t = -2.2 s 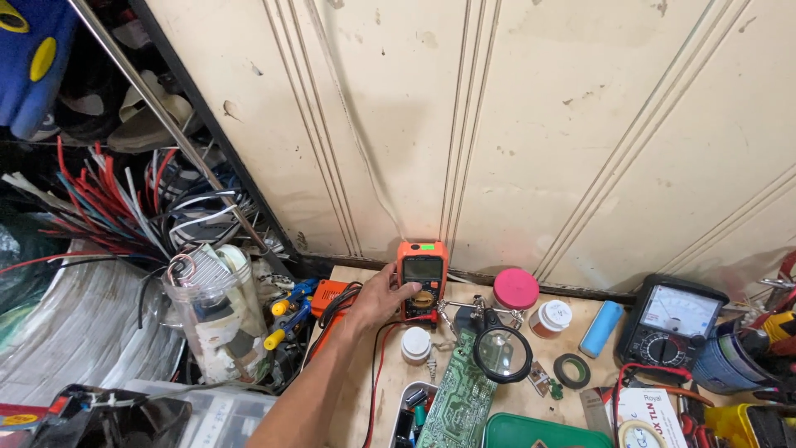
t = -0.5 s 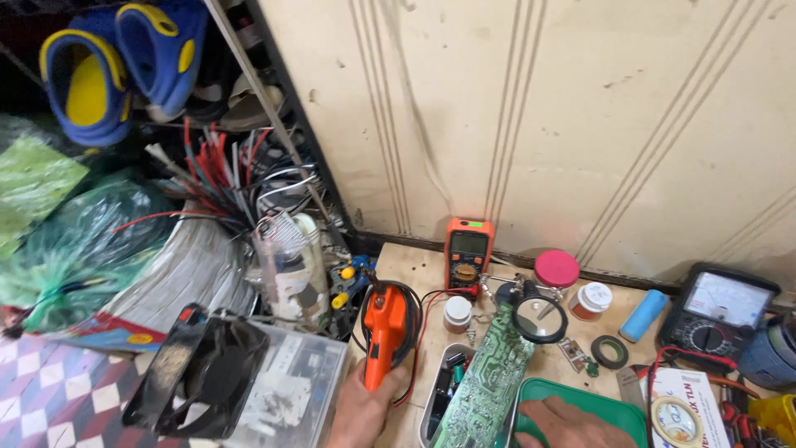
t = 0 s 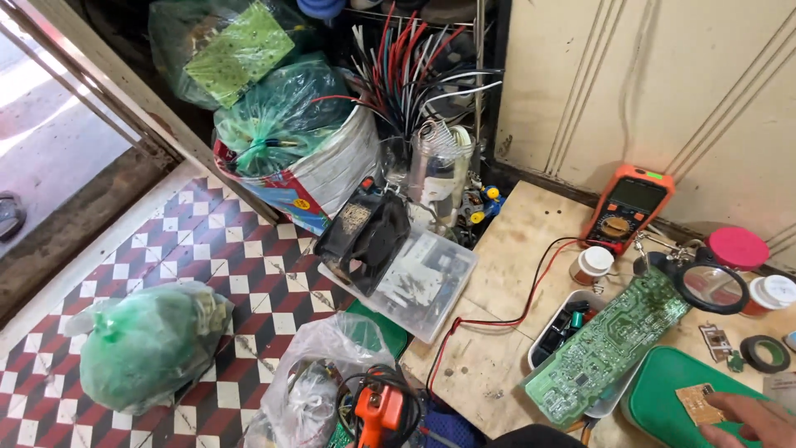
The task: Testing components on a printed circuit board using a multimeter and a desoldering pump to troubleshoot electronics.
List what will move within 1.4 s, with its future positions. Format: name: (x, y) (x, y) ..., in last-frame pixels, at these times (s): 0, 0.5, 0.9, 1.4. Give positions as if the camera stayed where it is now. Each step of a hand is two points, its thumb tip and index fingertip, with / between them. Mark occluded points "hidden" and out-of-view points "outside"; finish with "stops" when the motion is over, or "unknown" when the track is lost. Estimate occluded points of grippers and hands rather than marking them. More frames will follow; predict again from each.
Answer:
orange soldering gun with black cord: (478, 327) (434, 394) (405, 438) (555, 302)
right hand: (696, 426)/(698, 393) (714, 444)/(721, 414) (708, 447)/(714, 420) outside

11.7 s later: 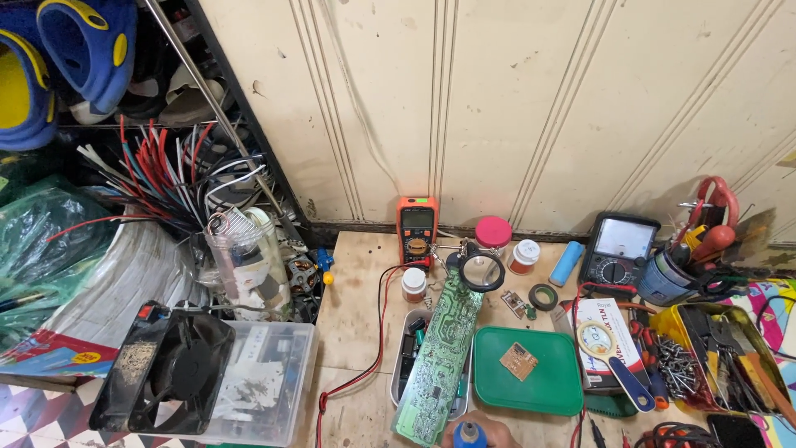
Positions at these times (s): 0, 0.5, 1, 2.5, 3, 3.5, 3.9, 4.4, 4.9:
orange soldering gun with black cord: (679, 439) (679, 439) (679, 439) (679, 439) (679, 439) (679, 439) outside outside (630, 346)
blue desoldering pump with yellow cap: (469, 436) (550, 407) (533, 428) outside (409, 422) (529, 382) (554, 370) (581, 370) (537, 339)
right hand: outside/(445, 436) (565, 353)/(552, 367) (536, 370)/(534, 387) (543, 384)/(517, 406) (484, 405)/(434, 404) unknown

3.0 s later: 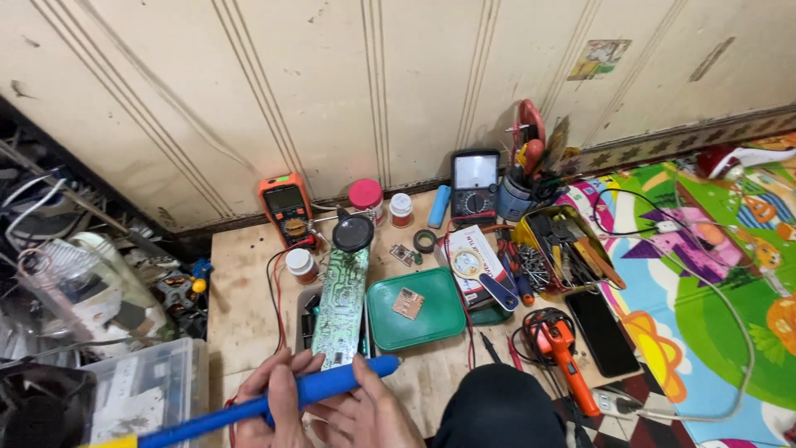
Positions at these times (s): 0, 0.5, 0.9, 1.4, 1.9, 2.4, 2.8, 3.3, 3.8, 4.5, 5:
orange soldering gun with black cord: (558, 347) (558, 347) (561, 348) (584, 342) (429, 261) (245, 306) (228, 298) (223, 288) (241, 291) (258, 279) (301, 312)
blue desoldering pump with yellow cap: (280, 398) (394, 322) (433, 305) (439, 296) (257, 272) stops
left hand: (279, 371)/(284, 353) (405, 295)/(396, 287) (448, 277)/(416, 261) (455, 276)/(429, 255) (391, 239)/(408, 193) (219, 292)/(241, 281) (181, 290)/(212, 285) (166, 285)/(203, 277) (207, 274)/(236, 276) (188, 281)/(224, 275) (245, 308)/(277, 276)

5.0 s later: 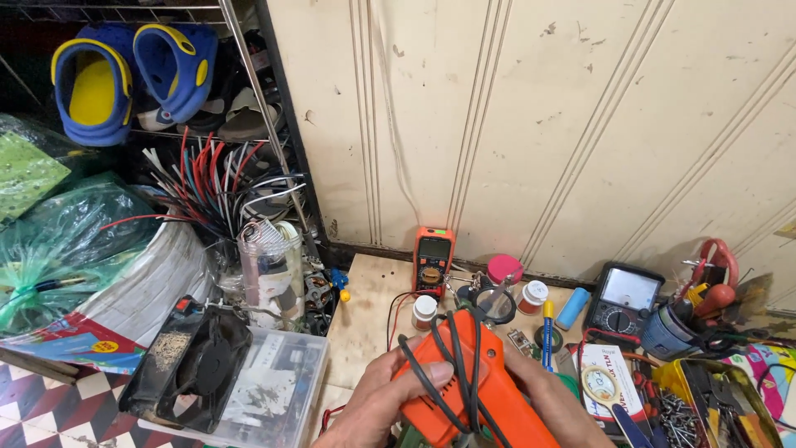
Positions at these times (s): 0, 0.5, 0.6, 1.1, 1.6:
orange soldering gun with black cord: (463, 377) (429, 364) (427, 365) (536, 410) (728, 395)
left hand: (445, 360)/(459, 336) (429, 364)/(419, 318) (429, 368)/(418, 317) (450, 327)/(466, 309) outside
right hand: (491, 339)/(467, 329) (430, 438)/(449, 351) (434, 413)/(453, 356) outside/(576, 347) outside/(720, 439)

